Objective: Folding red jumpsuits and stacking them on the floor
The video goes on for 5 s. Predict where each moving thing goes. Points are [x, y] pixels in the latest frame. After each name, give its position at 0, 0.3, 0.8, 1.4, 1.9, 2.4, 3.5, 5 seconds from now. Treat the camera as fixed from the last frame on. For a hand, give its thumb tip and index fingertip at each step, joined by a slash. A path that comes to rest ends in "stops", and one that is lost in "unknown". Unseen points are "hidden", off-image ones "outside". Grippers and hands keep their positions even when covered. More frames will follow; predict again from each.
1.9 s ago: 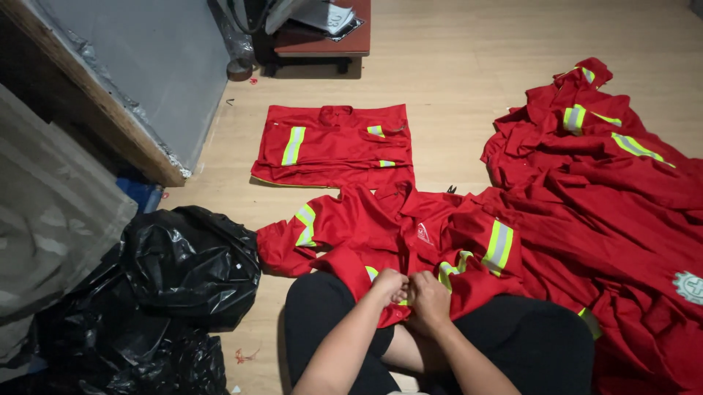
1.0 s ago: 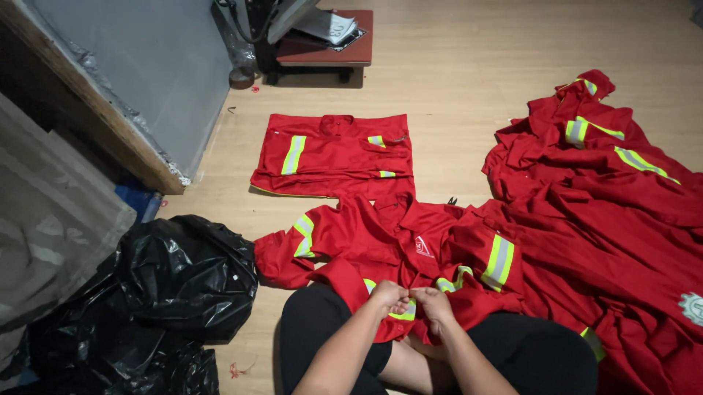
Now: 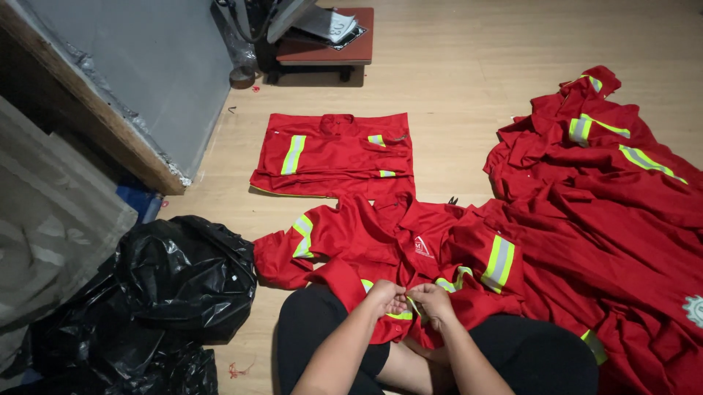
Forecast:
left hand: [406, 289]/[405, 298] [405, 289]/[403, 294] [405, 285]/[403, 290] [405, 289]/[403, 290] [406, 287]/[404, 289] [406, 288]/[399, 278] [406, 288]/[393, 267] [366, 278]/[358, 265]
right hand: [407, 291]/[410, 294] [402, 293]/[410, 297] [407, 291]/[409, 298] [403, 298]/[409, 302] [406, 293]/[410, 301] [406, 291]/[411, 297] [407, 291]/[408, 290] [436, 288]/[442, 276]

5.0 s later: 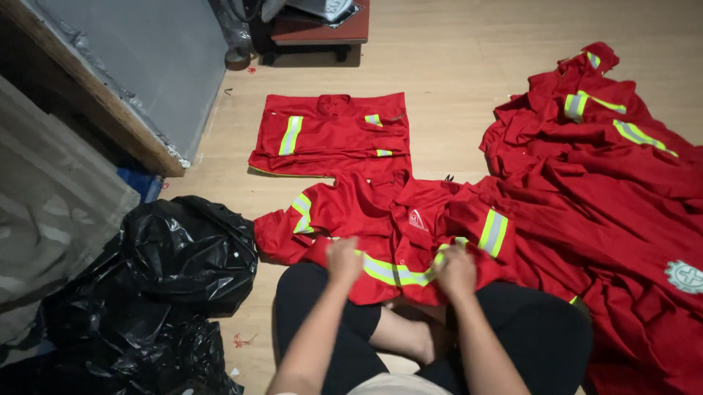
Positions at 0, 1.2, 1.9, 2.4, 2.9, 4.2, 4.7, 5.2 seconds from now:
red jumpsuit top with reflective stripes: [389, 235] [387, 202] [383, 201] [377, 201] [380, 210] [378, 227] stops
left hand: [364, 253]/[356, 241] [348, 217]/[326, 207] [334, 211]/[325, 202] [330, 210]/[316, 202] [328, 226]/[322, 217] [308, 260]/[298, 251] [317, 272]/[308, 251] [301, 267]/[303, 267]
right hand: [432, 262]/[438, 250] [427, 221]/[455, 204] [441, 221]/[447, 222] [434, 215]/[438, 211] [441, 220]/[440, 215] [335, 266]/[335, 263] [332, 270]/[328, 252] [322, 274]/[327, 275]

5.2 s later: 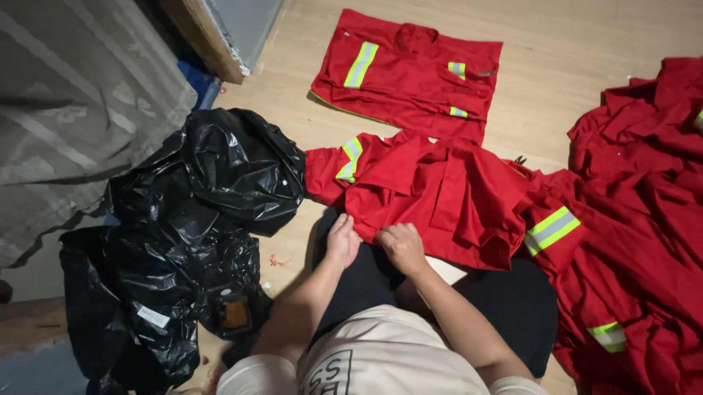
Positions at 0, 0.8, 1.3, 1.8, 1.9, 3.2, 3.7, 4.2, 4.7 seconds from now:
red jumpsuit top with reflective stripes: [437, 202] [435, 201] [430, 209] [421, 230] stops
left hand: [350, 216]/[352, 217] [362, 218]/[353, 207] [328, 202]/[325, 193] [315, 219]/[313, 203] [338, 221]/[331, 213] [367, 235]/[367, 224] [362, 229]/[361, 231] [357, 259]/[360, 259] [395, 294]/[397, 289]
right hand: [376, 237]/[380, 238] [438, 231]/[444, 224] [486, 264]/[492, 262] [411, 280]/[412, 278] [405, 264]/[406, 256] [583, 258]/[600, 259] [394, 293]/[394, 274] [430, 307]/[423, 309] [405, 303]/[406, 299]

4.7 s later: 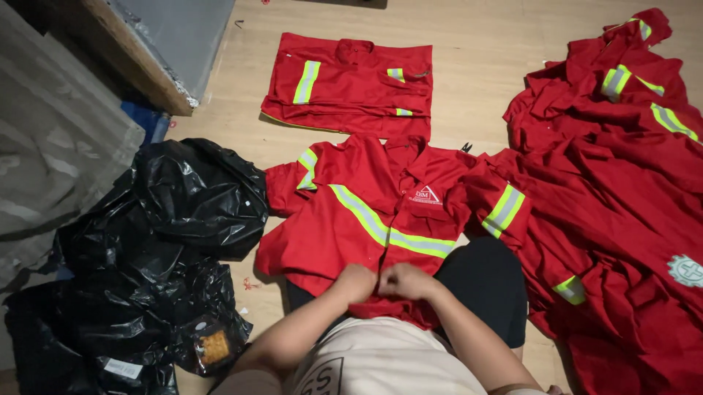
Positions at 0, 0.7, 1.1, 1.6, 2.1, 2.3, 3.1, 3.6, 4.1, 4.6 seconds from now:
left hand: [369, 289]/[370, 284] [370, 252]/[370, 254] [379, 257]/[377, 249] [379, 261]/[378, 254] [379, 257]/[374, 252] [375, 255]/[371, 248] [369, 256]/[363, 243] [361, 242]/[357, 236] stops
right hand: [378, 294]/[379, 291] [382, 260]/[384, 258] [380, 259]/[380, 256] [386, 256]/[385, 261] [379, 259]/[381, 262] [377, 262]/[379, 262] [377, 255]/[379, 257] [396, 242]/[394, 242] [451, 219]/[452, 225] [440, 220]/[434, 227]

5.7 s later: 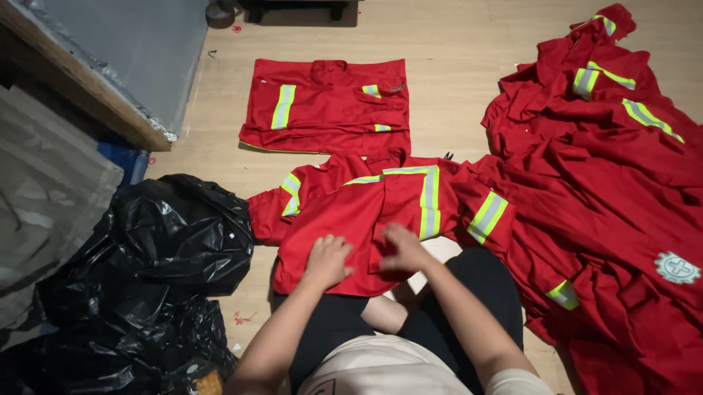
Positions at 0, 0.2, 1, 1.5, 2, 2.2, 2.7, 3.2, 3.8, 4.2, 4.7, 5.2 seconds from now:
left hand: [348, 264]/[348, 250] [334, 248]/[336, 248] [360, 267]/[364, 257] [366, 276]/[366, 273] [371, 258]/[369, 260] [368, 257]/[368, 260] [377, 257]/[379, 260] [377, 259]/[375, 259] [377, 260]/[373, 252] [372, 257]/[365, 246] [371, 256]/[368, 246] [297, 230]/[286, 229]
right hand: [383, 262]/[381, 233] [391, 255]/[390, 252] [373, 269]/[375, 265] [389, 252]/[390, 250] [376, 267]/[380, 267] [376, 267]/[378, 266] [381, 259]/[381, 258] [380, 259]/[378, 260] [377, 262]/[379, 262] [377, 261]/[378, 262] [403, 246]/[398, 250] [430, 222]/[445, 224]

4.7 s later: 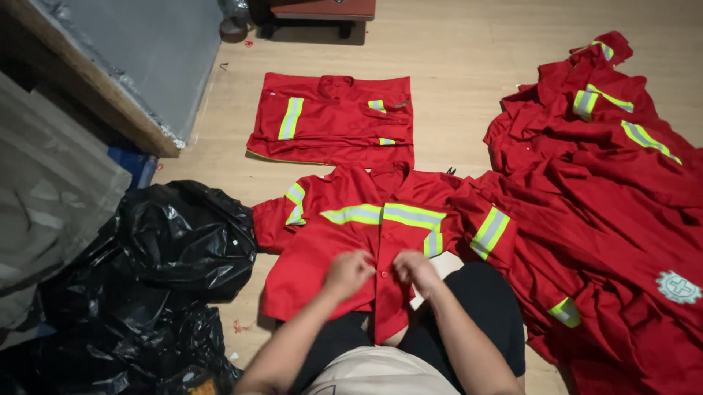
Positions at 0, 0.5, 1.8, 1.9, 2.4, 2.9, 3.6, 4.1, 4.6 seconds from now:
red jumpsuit top with reflective stripes: [376, 236] [374, 237] [378, 247] [378, 238] [375, 193] [365, 220] [361, 218] [356, 219] [349, 220]
left hand: [370, 266]/[368, 255] [298, 238]/[287, 236] [332, 235]/[323, 235] [325, 223]/[323, 224] [284, 157]/[275, 142] [263, 212]/[254, 208] [262, 211]/[265, 218] [228, 175]/[229, 179] [231, 195]/[214, 183]
right hand: [402, 256]/[398, 260] [430, 234]/[444, 236] [469, 217]/[481, 224] [469, 215]/[486, 218] [485, 159]/[493, 153] [461, 225]/[466, 222] [457, 205]/[447, 204] [494, 196]/[477, 204] [468, 192]/[469, 193]

